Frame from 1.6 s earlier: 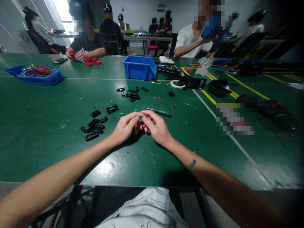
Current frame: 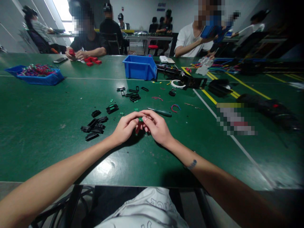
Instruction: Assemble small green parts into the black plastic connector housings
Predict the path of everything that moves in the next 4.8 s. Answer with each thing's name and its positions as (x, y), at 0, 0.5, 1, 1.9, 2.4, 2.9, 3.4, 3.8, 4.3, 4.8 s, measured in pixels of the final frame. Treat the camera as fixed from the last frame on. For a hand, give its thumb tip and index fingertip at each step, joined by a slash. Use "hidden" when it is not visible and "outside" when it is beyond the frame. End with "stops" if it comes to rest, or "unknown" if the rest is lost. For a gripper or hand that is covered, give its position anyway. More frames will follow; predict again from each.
right hand: (143, 118)/(139, 115) (145, 116)/(142, 109) (143, 117)/(141, 111) (142, 118)/(140, 112) (143, 116)/(144, 118) stops

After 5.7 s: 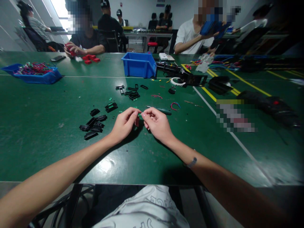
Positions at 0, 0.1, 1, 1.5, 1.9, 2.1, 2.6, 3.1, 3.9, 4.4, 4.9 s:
right hand: (141, 113)/(143, 117) (141, 113)/(143, 117) (141, 114)/(144, 118) (141, 113)/(144, 117) (141, 114)/(145, 117) (141, 113)/(145, 117) (143, 112)/(145, 116) (142, 113)/(137, 112) stops

